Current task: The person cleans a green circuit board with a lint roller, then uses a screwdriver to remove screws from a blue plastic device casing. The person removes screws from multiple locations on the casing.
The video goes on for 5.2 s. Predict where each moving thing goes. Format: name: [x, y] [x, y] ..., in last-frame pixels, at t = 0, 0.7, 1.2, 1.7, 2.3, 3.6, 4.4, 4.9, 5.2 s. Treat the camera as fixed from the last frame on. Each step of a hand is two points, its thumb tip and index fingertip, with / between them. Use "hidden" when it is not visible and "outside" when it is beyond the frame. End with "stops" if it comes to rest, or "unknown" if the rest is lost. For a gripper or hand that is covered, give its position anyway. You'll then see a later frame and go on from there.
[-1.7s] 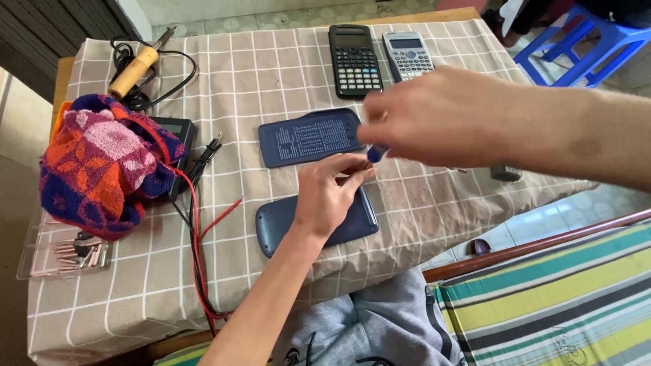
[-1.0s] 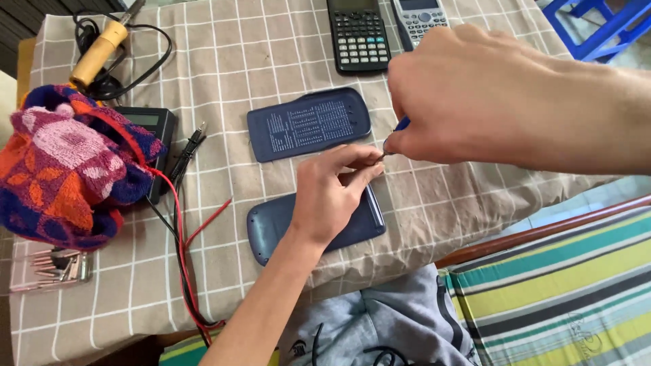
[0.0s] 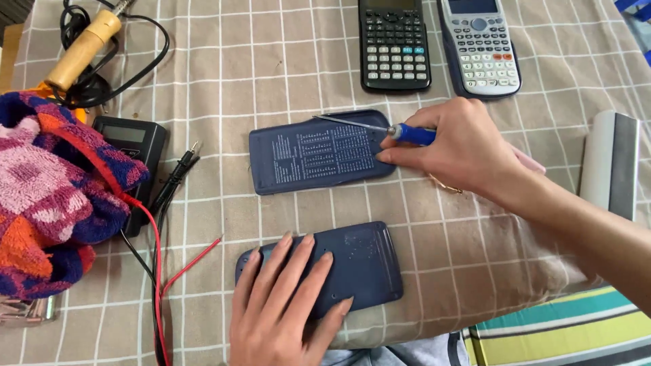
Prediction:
blue-handled screwdriver: [403, 132] [387, 134] [465, 205] outside outside [414, 308] [414, 311] [409, 315] [409, 320]
blue plastic calculator casing: [319, 269] [320, 273] [319, 274] [319, 274] [319, 274] [319, 251] stops
left hand: [347, 299]/[331, 260] [351, 298]/[333, 263] [378, 332]/[356, 328] outside outside [361, 283]/[375, 263] [354, 275]/[375, 261] [355, 274]/[374, 260] [361, 277]/[374, 261]
right hand: [380, 155]/[388, 147] [376, 155]/[389, 163] [421, 257]/[422, 252] outside outside [406, 279]/[403, 270] [407, 279]/[403, 272] [411, 320]/[403, 268] [415, 317]/[402, 267]

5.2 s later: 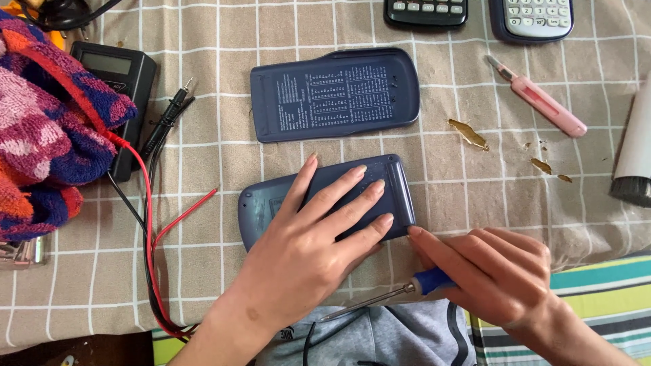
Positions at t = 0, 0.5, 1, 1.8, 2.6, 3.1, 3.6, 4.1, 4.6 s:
blue-handled screwdriver: [421, 284] [422, 290] [428, 294] [558, 152] [540, 158] [537, 168] [531, 185] [495, 217] [487, 172]
blue plastic calculator casing: [325, 203] [326, 204] [326, 204] [326, 184] [327, 181] [325, 181] [324, 179] [332, 190] [325, 188]
left hand: [371, 237]/[385, 221] [372, 238]/[386, 221] [376, 240]/[386, 221] [378, 231]/[387, 197] [379, 221]/[388, 198] [379, 222]/[388, 199] [375, 225]/[385, 184] [434, 231]/[433, 220] [428, 218]/[439, 206]
right hand: [428, 282]/[417, 229] [421, 262]/[412, 231] [421, 260]/[417, 229] outside/[648, 117] [554, 91]/[608, 100] [558, 96]/[620, 107] [496, 203]/[554, 149] [476, 263]/[497, 164] [508, 196]/[540, 125]

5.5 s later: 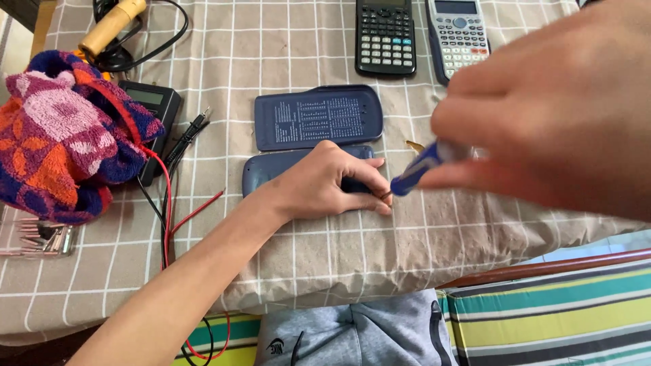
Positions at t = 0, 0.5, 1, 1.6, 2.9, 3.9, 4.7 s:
blue-handled screwdriver: [413, 172] [408, 179] [403, 150] [400, 176] [409, 171] [402, 183] [411, 174]

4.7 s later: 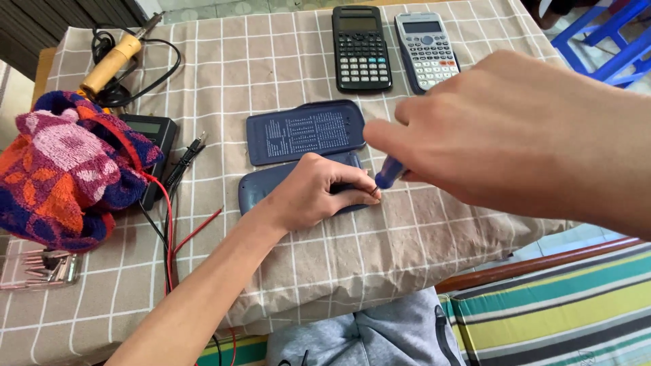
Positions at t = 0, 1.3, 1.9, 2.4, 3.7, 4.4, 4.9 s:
blue-handled screwdriver: [390, 171] [388, 163] [396, 159] [528, 63] [373, 105] [401, 109] [396, 139]
blue plastic calculator casing: [302, 189] [304, 187] [304, 187] [304, 186] [307, 188] [311, 205] [314, 219]
left hand: [375, 201]/[380, 196] [376, 200]/[380, 197] [378, 203]/[385, 195] [385, 213]/[379, 174] [366, 253]/[343, 182] [366, 239]/[345, 192] [379, 225]/[315, 183]
right hand: [427, 159]/[418, 142] [409, 188]/[422, 148] [411, 191]/[405, 136] [566, 62]/[592, 40] [349, 115]/[352, 117] [363, 119]/[366, 117] [356, 147]/[361, 146]

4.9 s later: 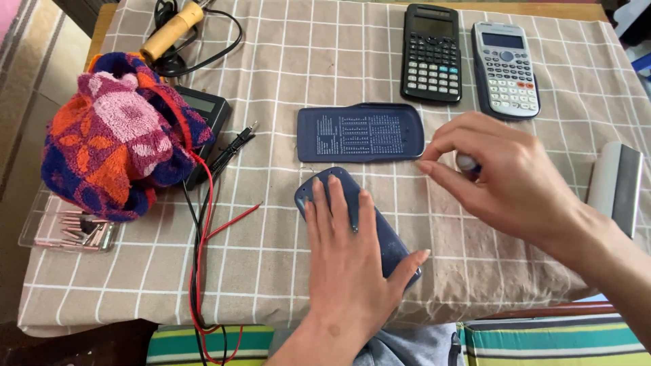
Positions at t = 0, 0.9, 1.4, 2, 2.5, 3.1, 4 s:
blue-handled screwdriver: [469, 165] [452, 163] [445, 145] [400, 145] [464, 126] [436, 126] [427, 132]
blue plastic calculator casing: [356, 230] [305, 227] [303, 225] [307, 223] [312, 224] stops
left hand: [426, 251]/[362, 192] [368, 248]/[354, 196] [353, 240]/[355, 203] [360, 249]/[362, 213] [377, 237]/[366, 212] stops
right hand: [421, 165]/[426, 165] [343, 164]/[342, 161] [354, 171]/[346, 170] [395, 159]/[380, 124] [522, 46]/[485, 96] [472, 58]/[471, 62] [465, 59]/[464, 80]

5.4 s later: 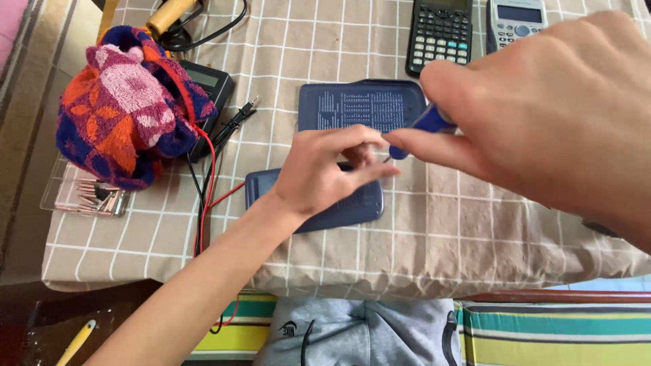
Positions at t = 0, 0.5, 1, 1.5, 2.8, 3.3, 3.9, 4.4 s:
blue-handled screwdriver: [425, 124] [401, 157] [406, 161] [414, 146] hidden hidden [428, 146] [410, 150]
blue plastic calculator casing: [314, 198] [315, 201] [322, 202] [323, 203] [323, 199] [316, 192] [324, 193] [327, 191]
left hand: [397, 178]/[387, 151] [384, 171]/[383, 163] [388, 170]/[374, 177] [391, 167]/[386, 174] [406, 178]/[403, 172] [394, 169]/[399, 170] [402, 173]/[406, 169] [398, 175]/[395, 165]
right hand: [397, 135]/[500, 116] [393, 133]/[519, 127] [386, 156]/[490, 119] [445, 88]/[475, 99] unknown

